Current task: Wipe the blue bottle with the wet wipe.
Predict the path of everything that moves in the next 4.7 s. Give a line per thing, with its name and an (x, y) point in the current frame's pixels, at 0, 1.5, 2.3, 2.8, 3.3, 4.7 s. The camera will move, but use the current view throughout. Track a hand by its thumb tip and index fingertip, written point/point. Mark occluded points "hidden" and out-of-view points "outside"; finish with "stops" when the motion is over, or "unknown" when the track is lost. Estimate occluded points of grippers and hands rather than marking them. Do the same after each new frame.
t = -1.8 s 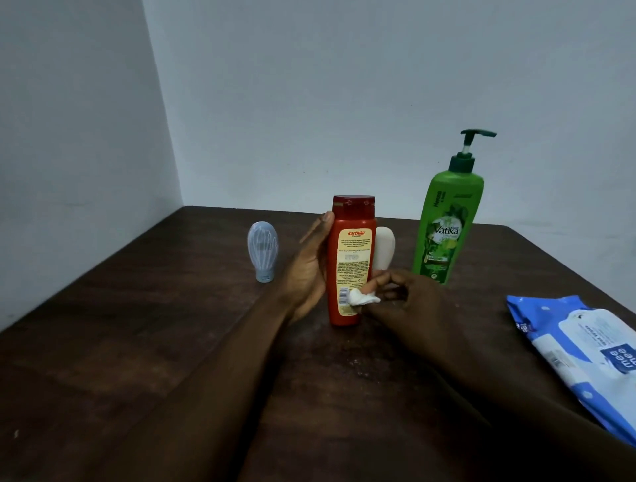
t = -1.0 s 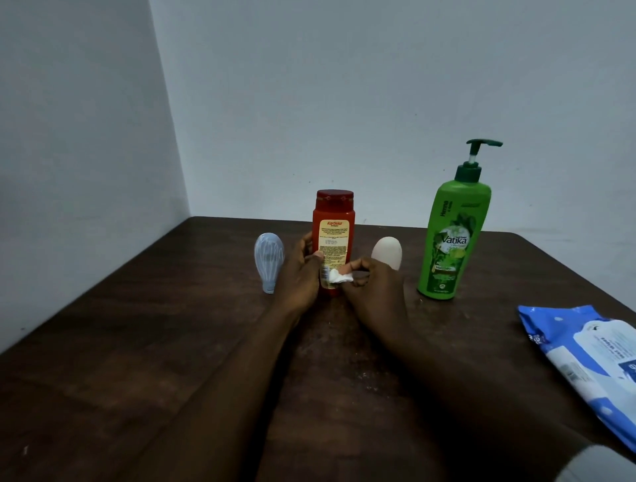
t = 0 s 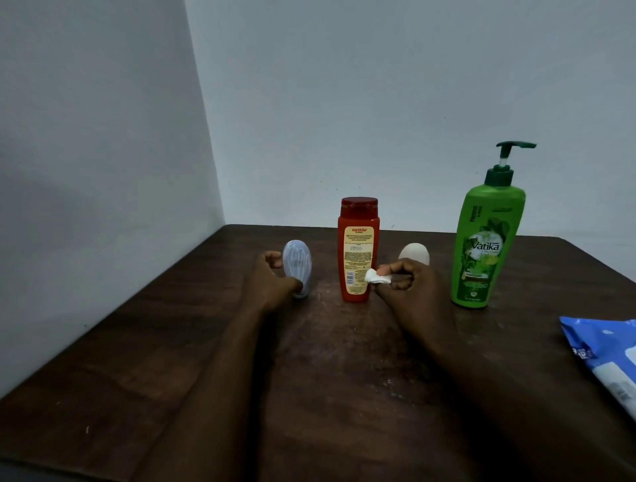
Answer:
small blue squeeze bottle: (297, 266) (361, 303) (365, 300) (353, 293) (358, 293) (364, 308)
white wet wipe: (376, 277) (368, 289) (382, 277) (369, 288) (371, 291) (396, 276)
left hand: (303, 288)/(282, 259) (369, 341)/(351, 322) (367, 341)/(351, 315) (359, 331)/(346, 308) (362, 334)/(346, 306) (360, 336)/(344, 303)
right hand: (370, 279)/(380, 276) (378, 299)/(373, 279) (384, 286)/(389, 272) (373, 297)/(375, 275) (373, 299)/(374, 280) (401, 272)/(400, 262)

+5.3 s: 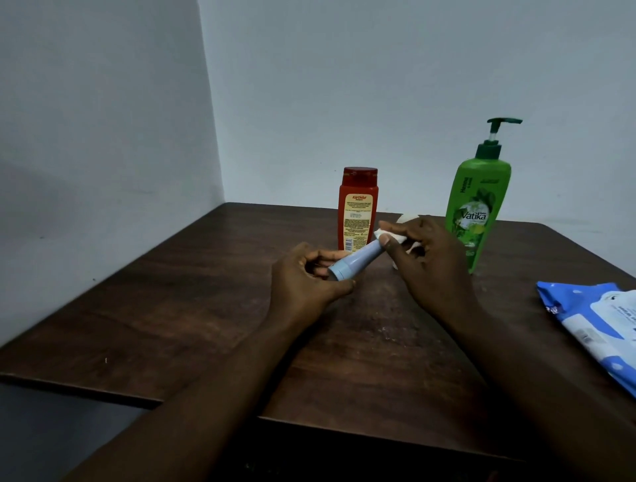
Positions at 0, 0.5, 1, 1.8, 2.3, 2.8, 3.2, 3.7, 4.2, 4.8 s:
small blue squeeze bottle: (358, 259) (348, 258) (361, 252) (353, 256) (364, 256) (362, 263) (368, 268) (366, 254) (367, 252) (352, 259)
white wet wipe: (388, 237) (360, 250) (387, 242) (368, 246) (385, 241) (369, 245) (371, 250) (391, 238) (397, 234) (365, 248)
left hand: (354, 282)/(340, 256) (354, 270)/(339, 245) (350, 269)/(347, 242) (356, 268)/(337, 249) (357, 273)/(342, 253) (357, 276)/(346, 257) (362, 279)/(356, 262) (358, 268)/(343, 237) (358, 273)/(338, 248) (354, 269)/(341, 246)
right hand: (385, 237)/(384, 221) (363, 254)/(361, 237) (391, 241)/(390, 230) (367, 250)/(369, 234) (388, 240)/(389, 225) (372, 244)/(372, 230) (373, 246)/(368, 237) (394, 240)/(395, 228) (396, 239)/(399, 220) (364, 251)/(363, 232)

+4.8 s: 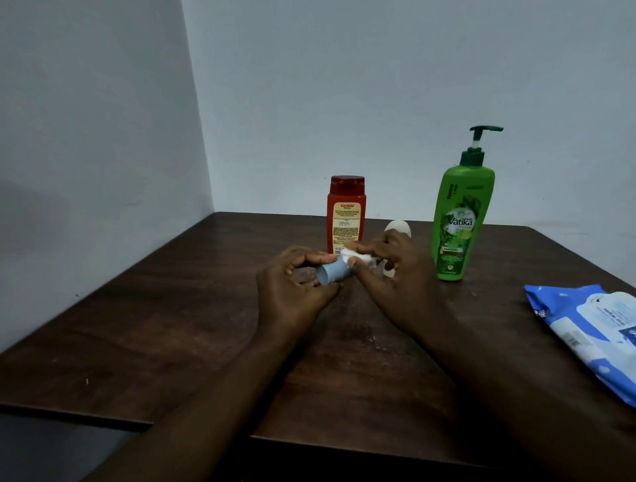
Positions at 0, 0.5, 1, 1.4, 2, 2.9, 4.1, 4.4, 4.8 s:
small blue squeeze bottle: (341, 268) (349, 262) (346, 261) (347, 269) (349, 261) (358, 267) (351, 236) stops
white wet wipe: (354, 256) (378, 247) (368, 250) (361, 257) (380, 249) (382, 254) (389, 224) (393, 221) (358, 240)
left hand: (343, 279)/(330, 256) (341, 277)/(329, 251) (339, 273)/(330, 252) (341, 280)/(339, 255) (338, 277)/(331, 252) (342, 283)/(344, 256) (339, 261)/(321, 246) (339, 263)/(323, 247) (339, 256)/(342, 248)
right hand: (352, 260)/(351, 240) (379, 244)/(376, 232) (366, 251)/(363, 235) (363, 253)/(358, 243) (385, 246)/(380, 235) (386, 248)/(377, 238) (391, 236)/(394, 217) (398, 232)/(398, 213) (360, 251)/(365, 229)

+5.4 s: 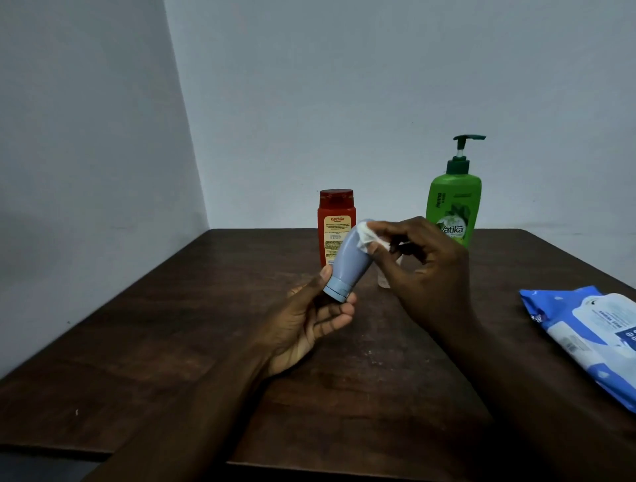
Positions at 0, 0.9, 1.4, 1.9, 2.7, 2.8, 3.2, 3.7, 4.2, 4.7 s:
small blue squeeze bottle: (350, 260) (343, 244) (345, 251) (343, 247) (363, 263) (365, 270) (362, 242) (361, 262) (355, 260) (355, 258)
white wet wipe: (369, 237) (328, 272) (365, 237) (371, 234) (391, 226) (385, 231) (333, 275) (390, 222) (363, 231) (357, 245)
left hand: (330, 271)/(349, 280) (321, 268)/(341, 267) (325, 266)/(347, 272) (321, 263)/(346, 267) (340, 275)/(358, 282) (344, 278)/(359, 283) (334, 275)/(350, 267) (339, 277)/(352, 272) (340, 279)/(350, 255) (356, 288)/(349, 267)
right hand: (371, 245)/(376, 220) (337, 281)/(338, 260) (368, 246)/(374, 226) (373, 243)/(379, 218) (396, 228)/(392, 206) (392, 233)/(384, 212) (346, 282)/(333, 264) (398, 225)/(394, 207) (385, 243)/(363, 238) (373, 251)/(364, 235)

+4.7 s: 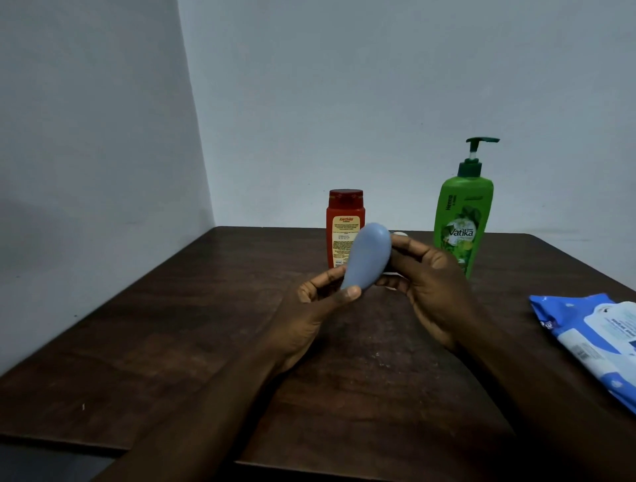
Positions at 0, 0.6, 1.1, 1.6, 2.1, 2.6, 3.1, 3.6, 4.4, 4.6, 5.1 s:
small blue squeeze bottle: (366, 259) (336, 248) (323, 252) (332, 246) (333, 251) (330, 257) stops
white wet wipe: (367, 246) (360, 262) (358, 266) (357, 266) (338, 276) (356, 266) (335, 282) (345, 269) (343, 271) (353, 265) (345, 268)
left hand: (367, 289)/(359, 267) (342, 275)/(343, 265) (340, 279)/(339, 261) (337, 273)/(337, 254) (329, 267)/(344, 262) (328, 269)/(340, 264) (324, 269)/(343, 265) (330, 265)/(341, 260) (331, 265)/(340, 262) (328, 268)/(338, 260) (330, 274)/(335, 261)
right hand: (383, 253)/(374, 237) (365, 267)/(361, 244) (373, 267)/(363, 251) (371, 265)/(359, 247) (345, 284)/(341, 260) (356, 265)/(354, 256) (343, 291)/(338, 270) (352, 276)/(348, 260) (350, 278)/(348, 262) (359, 271)/(355, 259) (351, 278)/(351, 264)

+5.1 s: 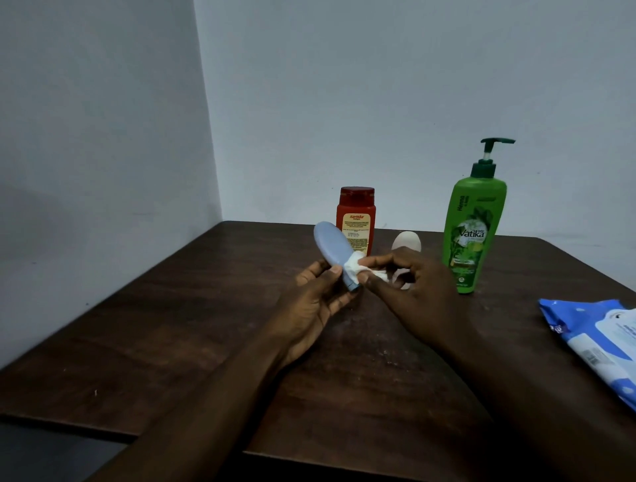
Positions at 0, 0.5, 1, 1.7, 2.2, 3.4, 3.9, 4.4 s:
small blue squeeze bottle: (337, 253) (340, 255) (337, 254) (325, 257) (327, 258) (331, 269) (307, 260) (295, 254)
white wet wipe: (356, 265) (376, 266) (375, 269) (373, 265) (364, 260) (363, 285) (329, 278) (313, 266)
left hand: (339, 271)/(344, 258) (345, 268)/(345, 255) (341, 267)/(349, 254) (336, 259)/(338, 251) (333, 255)/(340, 251) (350, 277)/(334, 266) (315, 285)/(298, 262) (300, 271)/(286, 254)
right hand: (361, 275)/(361, 261) (372, 267)/(370, 265) (369, 268)/(364, 268) (368, 267)/(370, 260) (363, 268)/(367, 258) (358, 284)/(358, 273) (327, 282)/(324, 274) (310, 269)/(311, 262)

